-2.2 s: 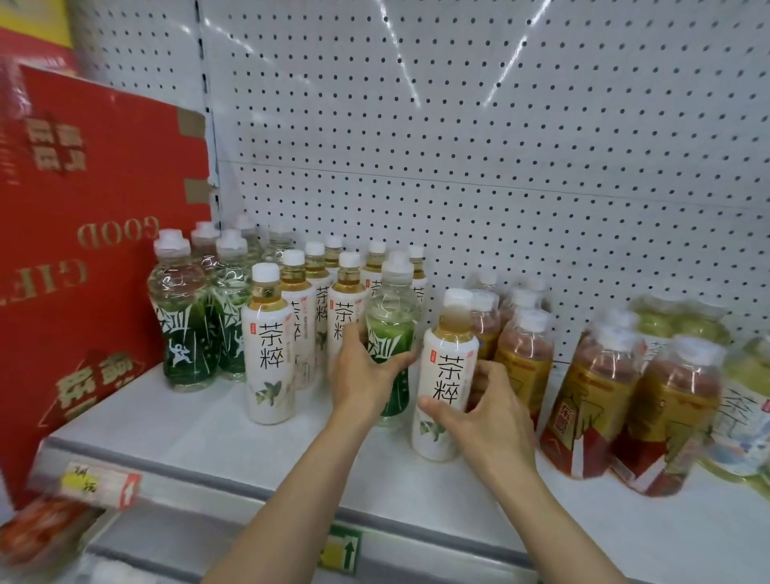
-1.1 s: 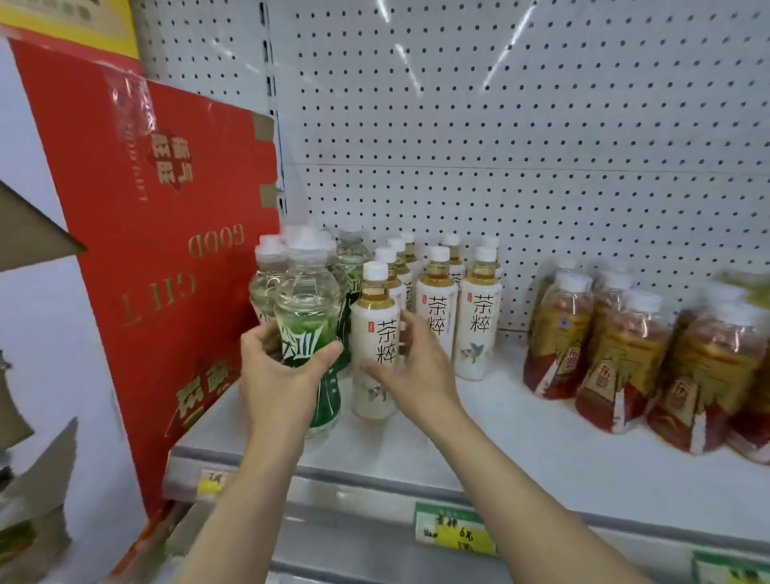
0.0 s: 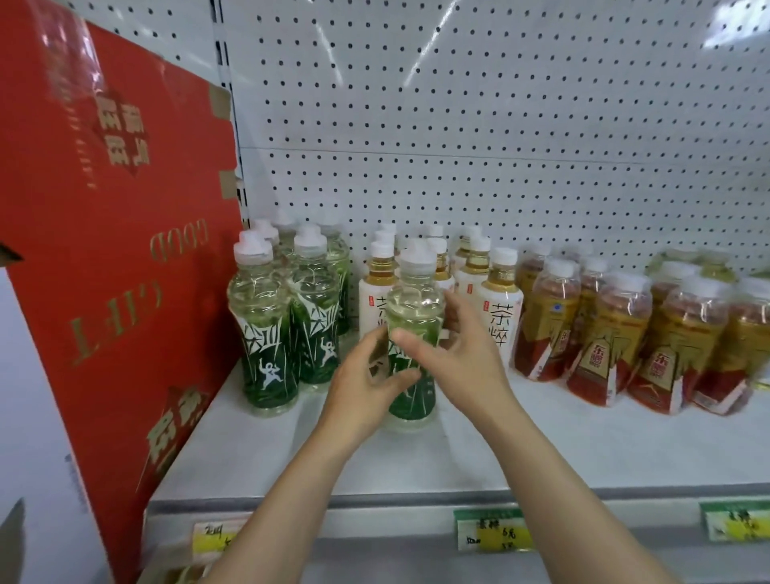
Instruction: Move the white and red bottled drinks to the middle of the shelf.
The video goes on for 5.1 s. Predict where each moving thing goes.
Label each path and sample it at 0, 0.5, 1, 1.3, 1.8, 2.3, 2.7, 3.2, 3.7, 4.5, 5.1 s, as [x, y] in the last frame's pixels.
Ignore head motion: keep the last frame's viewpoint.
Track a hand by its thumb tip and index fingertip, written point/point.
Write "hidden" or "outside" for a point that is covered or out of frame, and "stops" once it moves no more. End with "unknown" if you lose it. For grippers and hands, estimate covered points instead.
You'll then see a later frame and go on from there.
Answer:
green sports drink bottle: [414, 337] [464, 342] [442, 343] [424, 349] [422, 339] stops
green sports drink bottle: [263, 328] [263, 328] [263, 328] [261, 325] [248, 331] [265, 333] [360, 331] [362, 331] [362, 331] [325, 300] [315, 298]
green sports drink bottle: [314, 311] [314, 311] [314, 311] [314, 311] [314, 311] [335, 339] [428, 366] [415, 364] stops
green sports drink bottle: [270, 281] [270, 281] [270, 281] [270, 281] [270, 281] [270, 281] [270, 281] [271, 297] [263, 287] [246, 294] [246, 294]
white-label tea bottle: [378, 299] [391, 314] [380, 289] stops
left hand: [422, 368]/[395, 321] [391, 319]/[369, 295] [369, 310]/[337, 281] [287, 335]/[236, 304] [268, 346]/[218, 314] [284, 347]/[252, 320] [381, 340]/[343, 312] [287, 313]/[255, 304] [301, 286]/[253, 268] [341, 290]/[304, 245] [381, 333]/[364, 297]
right hand: [391, 333]/[430, 292] [446, 340]/[493, 301] [439, 347]/[470, 308] [426, 339]/[460, 303] [317, 338]/[356, 301] [312, 384]/[351, 351] [393, 412]/[435, 375] [388, 418]/[431, 373] stops

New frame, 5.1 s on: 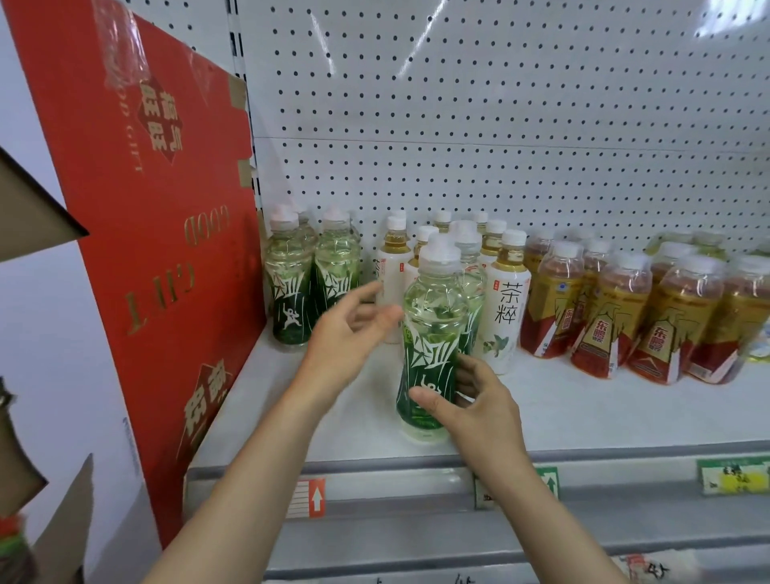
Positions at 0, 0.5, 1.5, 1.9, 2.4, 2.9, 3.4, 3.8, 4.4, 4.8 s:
green sports drink bottle: [470, 295] [470, 295] [331, 298] [336, 297] [333, 283] stops
green sports drink bottle: [433, 340] [316, 313] [286, 303] [285, 299] [279, 296] stops
white-label tea bottle: [503, 303] [503, 303] [503, 303] [503, 303] [503, 303] [507, 304] [565, 313] [567, 312] [553, 309] [554, 309]
white-label tea bottle: [416, 271] [416, 271] [416, 271] [416, 271] [416, 271] [435, 295] [352, 329] [341, 331] stops
white-label tea bottle: hidden hidden [456, 289] [456, 289] [456, 289] [456, 289] [456, 289] [456, 289] [450, 278] [458, 259]
left hand: [404, 307]/[383, 277] [327, 333]/[296, 305] [286, 321]/[267, 300] [287, 321]/[267, 303] [361, 288]/[318, 259] [448, 291]/[405, 258] [369, 318]/[315, 284] [479, 279]/[430, 241] [465, 283]/[429, 247] [505, 279]/[474, 235]
right hand: [409, 391]/[449, 352] [452, 356]/[482, 330] [319, 341]/[345, 315] [324, 340]/[343, 317] [466, 280]/[491, 260] [487, 309]/[515, 284] [539, 316]/[571, 287] [539, 307]/[585, 259] [536, 318]/[562, 291] [537, 320]/[562, 293]

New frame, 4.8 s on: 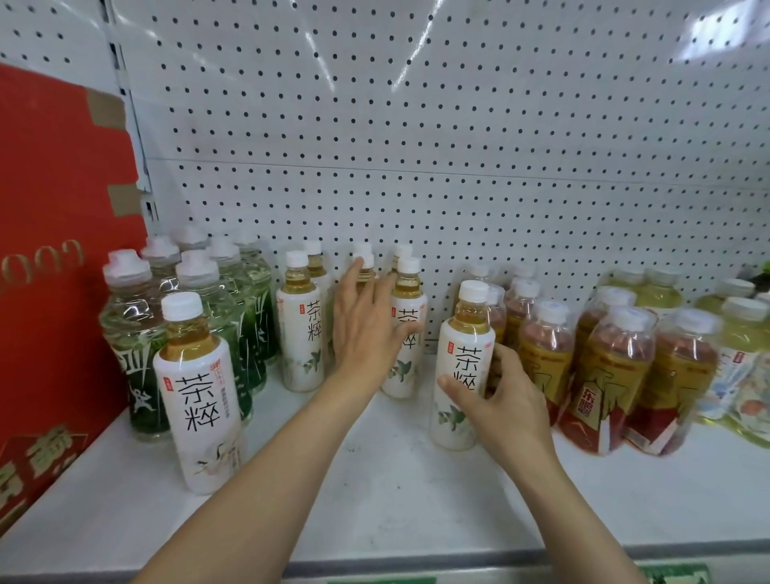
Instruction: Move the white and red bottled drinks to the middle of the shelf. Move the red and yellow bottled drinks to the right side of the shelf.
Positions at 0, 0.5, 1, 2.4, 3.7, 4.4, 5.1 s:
white-label tea bottle: [462, 366] [454, 365] [408, 346] [409, 344] [415, 342] [415, 342] hidden
white-label tea bottle: [199, 395] [199, 395] [199, 395] [199, 395] [205, 384] [318, 376] [360, 371]
white-label tea bottle: [301, 321] [301, 321] [301, 320] [371, 344] [371, 344] [371, 344] hidden
white-label tea bottle: [320, 283] [320, 283] [320, 283] [316, 300] [364, 397] [421, 392] [416, 372]
white-label tea bottle: [363, 301] [365, 319] [365, 319] [365, 319] hidden hidden hidden
left hand: [421, 324]/[388, 273] [388, 299]/[349, 258] [316, 312]/[275, 285] [314, 253]/[287, 251] [282, 342]/[208, 327] [341, 403]/[297, 366] [369, 395]/[340, 354]
right hand: [441, 379]/[476, 346] [439, 409]/[467, 363] [396, 383]/[422, 354] [404, 385]/[425, 344] [337, 425]/[384, 352] [400, 438]/[433, 384] [403, 418]/[427, 370]

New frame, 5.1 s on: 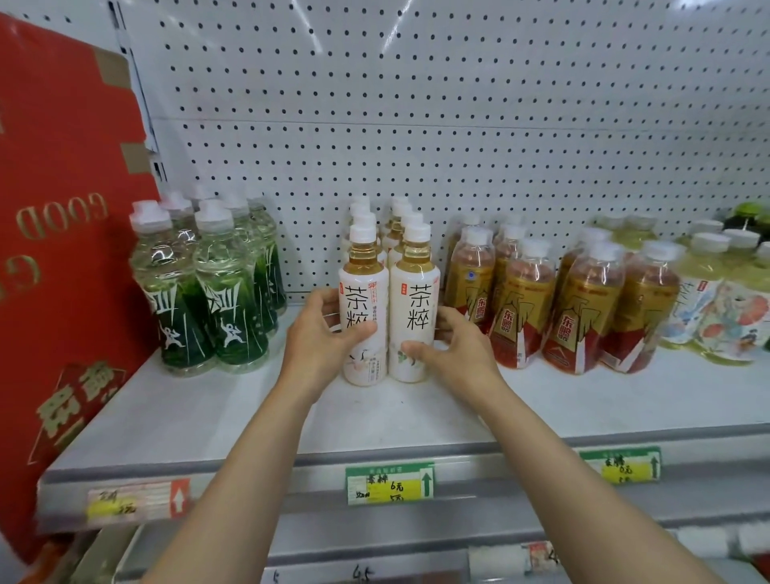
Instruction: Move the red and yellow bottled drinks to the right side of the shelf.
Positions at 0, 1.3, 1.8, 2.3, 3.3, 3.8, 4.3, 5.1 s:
white-label tea bottle: [414, 303] [443, 270] stops
red and gold drink bottle: [522, 303] [483, 335] [468, 339] [452, 342] stops
red and gold drink bottle: [582, 309] [595, 308] [610, 322] [664, 332] [679, 328] stops
red and gold drink bottle: [470, 283] [470, 283] [470, 283] [471, 289] [465, 283] [478, 278] [483, 277] [559, 269]
red and gold drink bottle: [507, 256] [507, 256] [507, 256] [507, 256] [521, 290] [539, 293] [521, 278] [534, 276]
left hand: [373, 324]/[346, 292] [514, 313]/[463, 275] [552, 279]/[503, 237] [487, 283]/[460, 263] [472, 284]/[440, 271] [485, 275]/[455, 264] [486, 278]/[461, 262] [555, 237]/[526, 218]
right hand: [404, 343]/[424, 305] [593, 302]/[633, 245] [627, 306]/[638, 260] [697, 314]/[691, 260] [515, 308]/[540, 288] [534, 310]/[558, 285] [524, 298]/[537, 278] [601, 255]/[620, 216]

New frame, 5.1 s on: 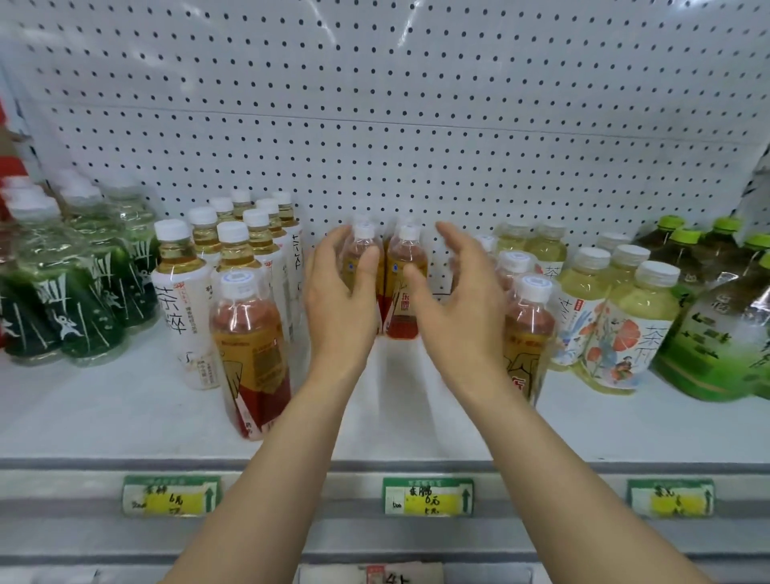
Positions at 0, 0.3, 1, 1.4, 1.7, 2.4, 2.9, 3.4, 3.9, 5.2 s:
red and gold drink bottle: [250, 355] [250, 355] [355, 351] [363, 314] [370, 300] [363, 301] [363, 303] [363, 303] [363, 303] hidden
red and gold drink bottle: [525, 343] [525, 343] [517, 357] [518, 358] [480, 342] [411, 302] [418, 290] stops
red and gold drink bottle: [508, 283] [508, 283] [508, 283] [508, 283] [508, 283] [508, 283] [502, 321] [572, 348] [581, 349] [505, 323]
red and gold drink bottle: [469, 287] [469, 287] [469, 287] [469, 287] [469, 287] [469, 287] [469, 287] [478, 291] [510, 317] [364, 329]
left hand: [368, 244]/[348, 222] [296, 291]/[235, 264] [370, 378]/[349, 319] [388, 335]/[352, 298] [395, 322]/[355, 286] [376, 321]/[353, 286] [483, 264]/[445, 220] [501, 286]/[460, 228] [517, 314]/[505, 285] [388, 351]/[344, 301]
right hand: [414, 266]/[444, 225] [507, 285]/[549, 256] [494, 390]/[524, 328] [498, 385]/[528, 336] [463, 372]/[491, 325] [397, 323]/[425, 288] [479, 336]/[514, 308] [545, 367]/[576, 328] [553, 368]/[580, 340] [482, 362]/[503, 325]

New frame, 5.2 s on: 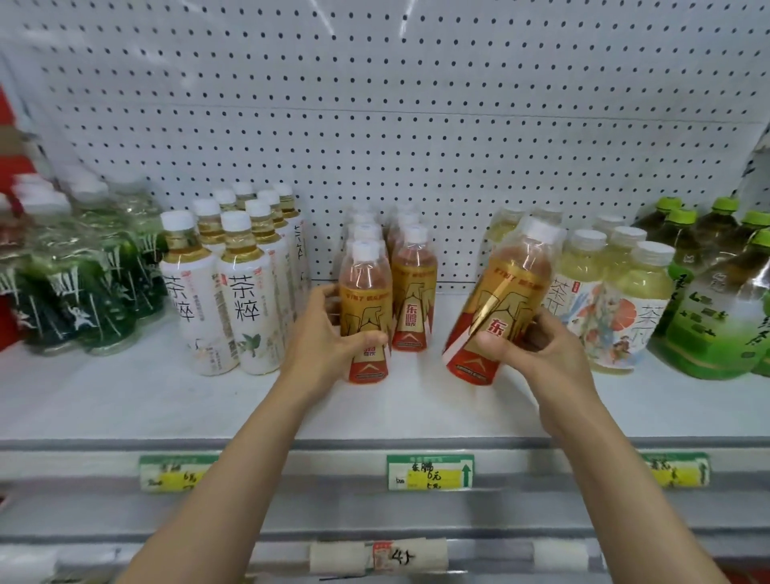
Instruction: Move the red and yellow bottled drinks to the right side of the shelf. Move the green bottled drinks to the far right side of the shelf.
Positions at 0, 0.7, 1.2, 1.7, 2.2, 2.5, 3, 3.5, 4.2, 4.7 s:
red and gold drink bottle: [502, 303] [419, 317] [415, 312] stops
yellow fruit tea bottle: [575, 283] [575, 283] [575, 283] [575, 283] [565, 292] [537, 289] [520, 271] [555, 263] stops
yellow fruit tea bottle: [629, 307] [629, 307] [629, 307] [627, 309] [610, 313] [612, 318] [613, 321] [652, 330] [565, 292] [546, 273]
yellow fruit tea bottle: [618, 254] [618, 254] [618, 254] [618, 254] [618, 254] [618, 254] [618, 254] [617, 285] [521, 292] [524, 287]
left hand: [389, 334]/[345, 287] [373, 332]/[345, 284] [368, 328]/[341, 283] [643, 285]/[561, 252] [585, 312]/[543, 281] [559, 314]/[524, 285] [534, 290]/[496, 265] [648, 281]/[594, 241] [531, 289]/[501, 261] [532, 284]/[505, 260]
right hand: [479, 341]/[500, 306] [411, 356]/[425, 312] [406, 350]/[433, 296] [644, 310]/[675, 270] [627, 347]/[641, 317] [626, 348]/[634, 317] [627, 351]/[635, 321] [653, 354]/[671, 329] [576, 317]/[584, 293] [556, 290]/[580, 286]

